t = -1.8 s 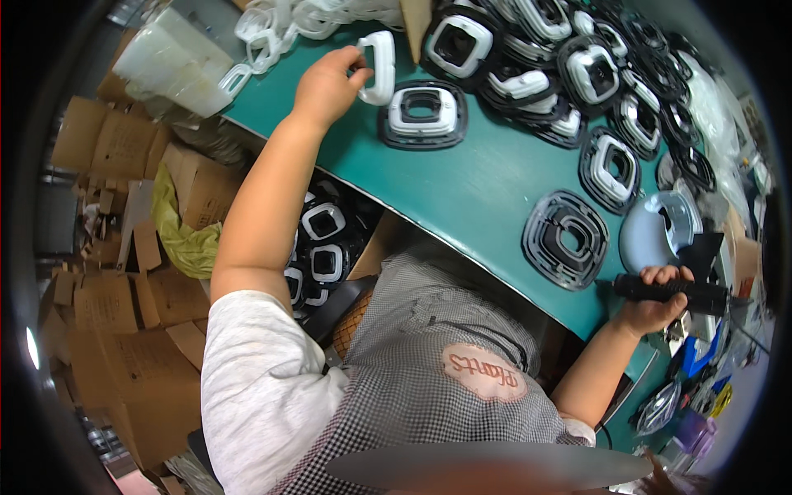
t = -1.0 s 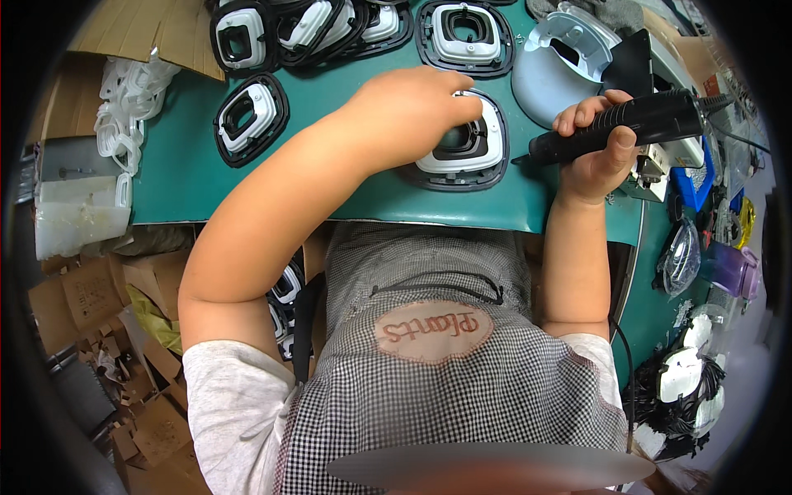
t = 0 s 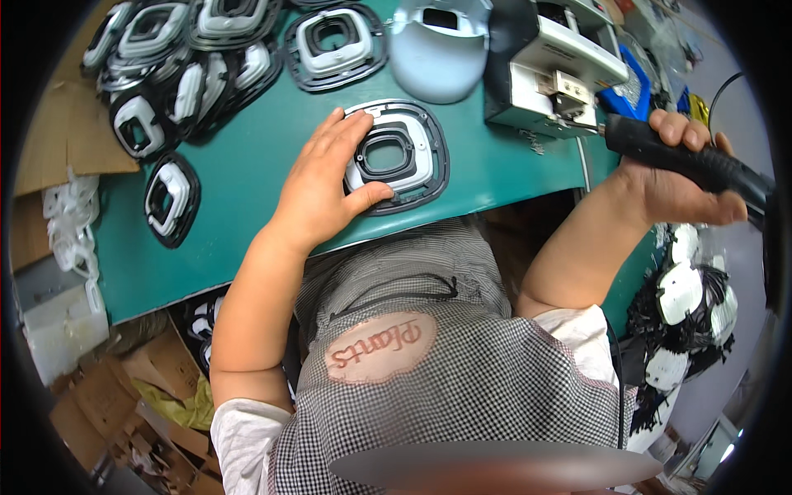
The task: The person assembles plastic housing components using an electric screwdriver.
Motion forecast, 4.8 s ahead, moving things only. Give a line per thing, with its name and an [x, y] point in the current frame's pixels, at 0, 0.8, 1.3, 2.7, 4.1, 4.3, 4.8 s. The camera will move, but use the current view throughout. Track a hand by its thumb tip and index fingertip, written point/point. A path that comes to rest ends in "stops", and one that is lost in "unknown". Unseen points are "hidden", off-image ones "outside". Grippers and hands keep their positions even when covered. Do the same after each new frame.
black electric screwdriver: [687, 161] [638, 133] [564, 101] [669, 127] [456, 92] [446, 83] [491, 93]
black plastic housing base: [389, 157] [408, 157] hidden [403, 158] [419, 155] stops
white plastic square frame: [387, 153] [406, 155] hidden [401, 156] [417, 151] stops
left hand: [384, 191]/[370, 119] [402, 188]/[391, 119] unknown
right hand: [739, 243]/[720, 140] [699, 207]/[646, 74] [603, 177]/[529, 47] [717, 154]/[676, 88] [532, 151]/[421, 41] [448, 133]/[388, 43] [485, 126]/[454, 42]

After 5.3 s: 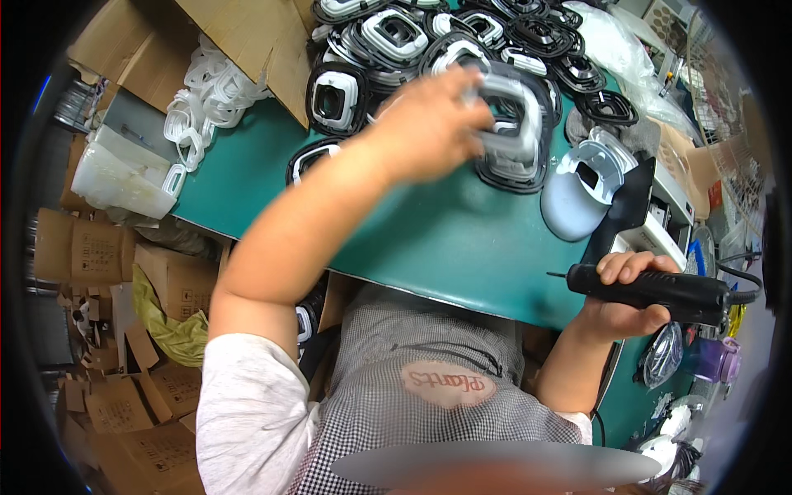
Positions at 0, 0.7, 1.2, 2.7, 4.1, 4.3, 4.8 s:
black electric screwdriver: [648, 290] [625, 250] [620, 263] [618, 247] [619, 238] [623, 245] [615, 240]
black plastic housing base: [505, 118] [450, 36] outside hidden hidden hidden hidden
white plastic square frame: [505, 115] [450, 33] outside hidden hidden hidden hidden
black plastic housing base: hidden hidden [537, 36] [489, 259] stops
white plastic square frame: hidden hidden hidden hidden [261, 152] [266, 149] [345, 181]
left hand: [471, 143]/[484, 119] outside [521, 39]/[533, 31] [250, 127]/[240, 116] [234, 163]/[235, 151] [252, 166]/[252, 156] [311, 158]/[330, 143]
right hand: [663, 333]/[661, 254] [616, 270]/[609, 229] [605, 286]/[599, 238] [632, 252]/[622, 215] [633, 236]/[625, 208] [637, 243]/[630, 214] [625, 242]/[619, 210]

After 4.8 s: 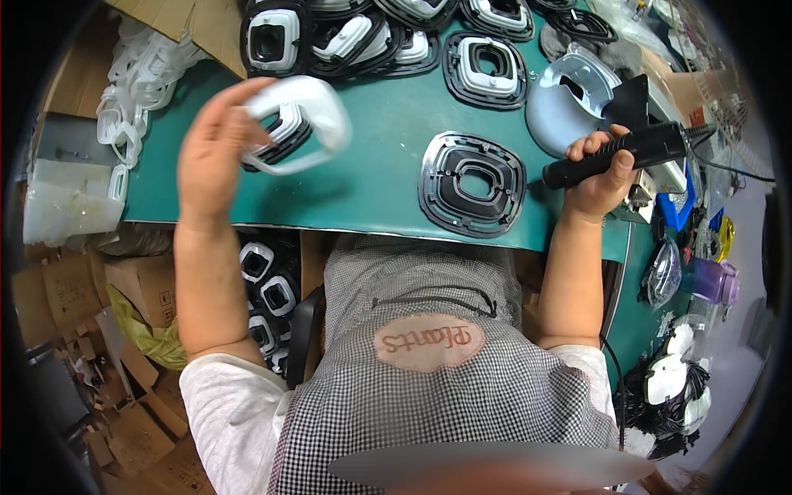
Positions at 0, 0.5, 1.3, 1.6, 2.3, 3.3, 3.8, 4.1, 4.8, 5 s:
black electric screwdriver: [615, 156] [617, 158] [702, 253] [709, 258] [706, 245] [656, 207] [658, 198] [691, 237] [700, 233] [704, 240]
black plastic housing base: [473, 184] [473, 184] [482, 188] [498, 193] stops
white plastic square frame: [292, 124] [477, 185] [488, 186] [507, 191] stops
left hand: [245, 107]/[266, 86] [478, 163]/[476, 136] [464, 214]/[481, 156] [485, 221]/[499, 161] stops
right hand: [629, 158]/[613, 124] [628, 161]/[611, 128] [722, 319]/[731, 239] [725, 309]/[726, 237] [731, 279]/[723, 215] [662, 273]/[648, 166] [642, 227]/[615, 146] [718, 300]/[713, 211] [728, 257]/[713, 205] [731, 275]/[720, 217]

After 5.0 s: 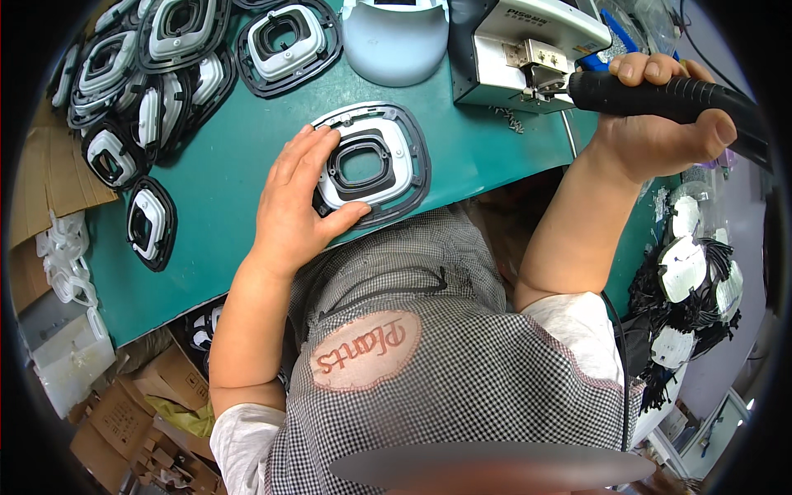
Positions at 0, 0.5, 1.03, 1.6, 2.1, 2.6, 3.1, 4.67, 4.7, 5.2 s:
black electric screwdriver: [668, 103] [619, 103] [372, 123] [314, 128] [464, 128] [571, 103] [458, 60] [441, 42] stops
black plastic housing base: [363, 167] [362, 168] [354, 171] [361, 169] [353, 169] [168, 107] hidden hidden hidden hidden
white plastic square frame: [361, 164] [360, 164] [347, 169] [352, 168] [347, 167] [163, 110] hidden hidden hidden hidden
right hand: [730, 149]/[680, 62] [708, 183]/[628, 39] [540, 235]/[331, 45] [405, 248]/[269, 94] [606, 238]/[456, 18] [658, 190]/[565, 17] [488, 76]/[439, 21] [466, 37]/[418, 17] [467, 33]/[418, 15] [465, 27]/[420, 9]

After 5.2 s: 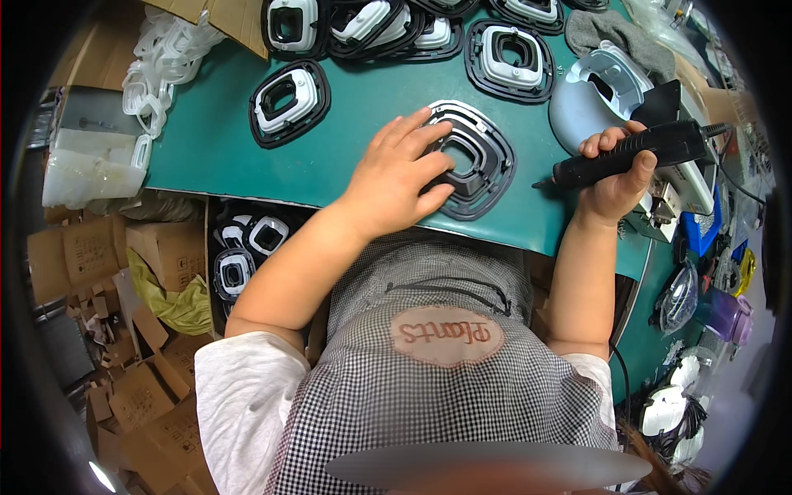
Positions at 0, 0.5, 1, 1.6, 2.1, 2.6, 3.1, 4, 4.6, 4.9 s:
black electric screwdriver: [629, 155] [633, 159] [636, 161] [631, 160] [625, 167] [629, 159] [631, 161] [702, 246] [726, 278] [706, 257]
black plastic housing base: [459, 160] [478, 162] [478, 162] [478, 162] [478, 162] [478, 162] [478, 162] [484, 160] [517, 181] [515, 180]
white plastic square frame: hidden hidden hidden [188, 46] [273, 72] [473, 148] [480, 154] [487, 157] [522, 179] [519, 178]
translucent white plastic ring: hidden hidden hidden [209, 55] [214, 79] [223, 108] stops
left hand: [443, 190]/[447, 165] [431, 146]/[410, 116] [205, 24]/[188, 17] [162, 58]/[173, 52] [211, 74]/[237, 74] [448, 105]/[452, 118] [461, 172]/[469, 114] [464, 183]/[481, 122] [492, 198]/[519, 141] [491, 197]/[515, 140]
right hand: [653, 161]/[627, 123] [658, 165]/[635, 127] [656, 159]/[639, 129] [654, 157]/[638, 126] [653, 159]/[642, 133] [649, 152]/[632, 125] [649, 155]/[631, 127] [728, 319]/[736, 227] [743, 317]/[745, 256] [729, 323]/[731, 230]

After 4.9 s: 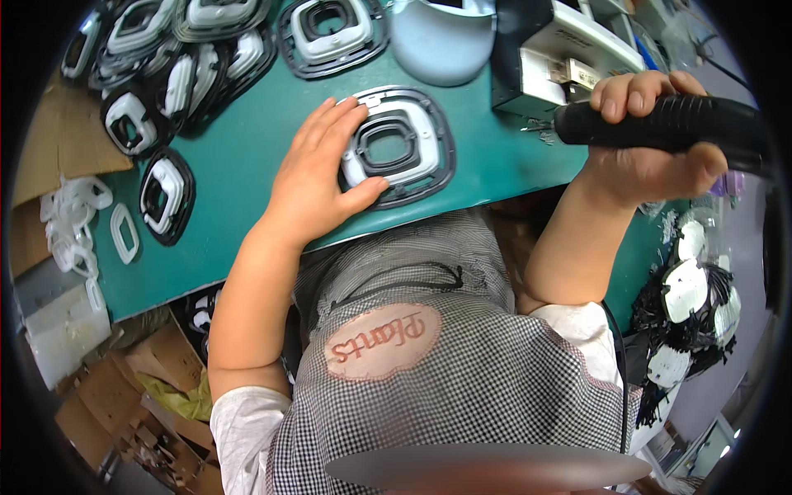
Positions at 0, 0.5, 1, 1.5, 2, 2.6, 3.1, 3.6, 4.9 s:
black electric screwdriver: [658, 126] [560, 97] [522, 76] [561, 66] [695, 127] [629, 120] [414, 92] [351, 82] [586, 94]
black plastic housing base: [390, 147] [392, 147] [394, 148] [395, 147] [391, 149] [392, 148] [399, 143] [403, 145] outside
white plastic square frame: [389, 145] [388, 144] [389, 145] [392, 145] [392, 146] [389, 146] [389, 142] [392, 144] outside
left hand: [372, 181]/[362, 110] [379, 179]/[366, 111] [380, 179]/[366, 110] [380, 179]/[369, 111] [375, 182]/[368, 110] [378, 184]/[358, 111] [384, 182]/[356, 111] [388, 185]/[361, 113] unknown
right hand: [725, 201]/[678, 78] [651, 199]/[552, 26] [603, 174]/[484, 14] [574, 100]/[500, 13] [745, 159]/[704, 85] [722, 198]/[663, 63] [548, 185]/[379, 24] [319, 182]/[295, 54] [638, 134]/[570, 38]

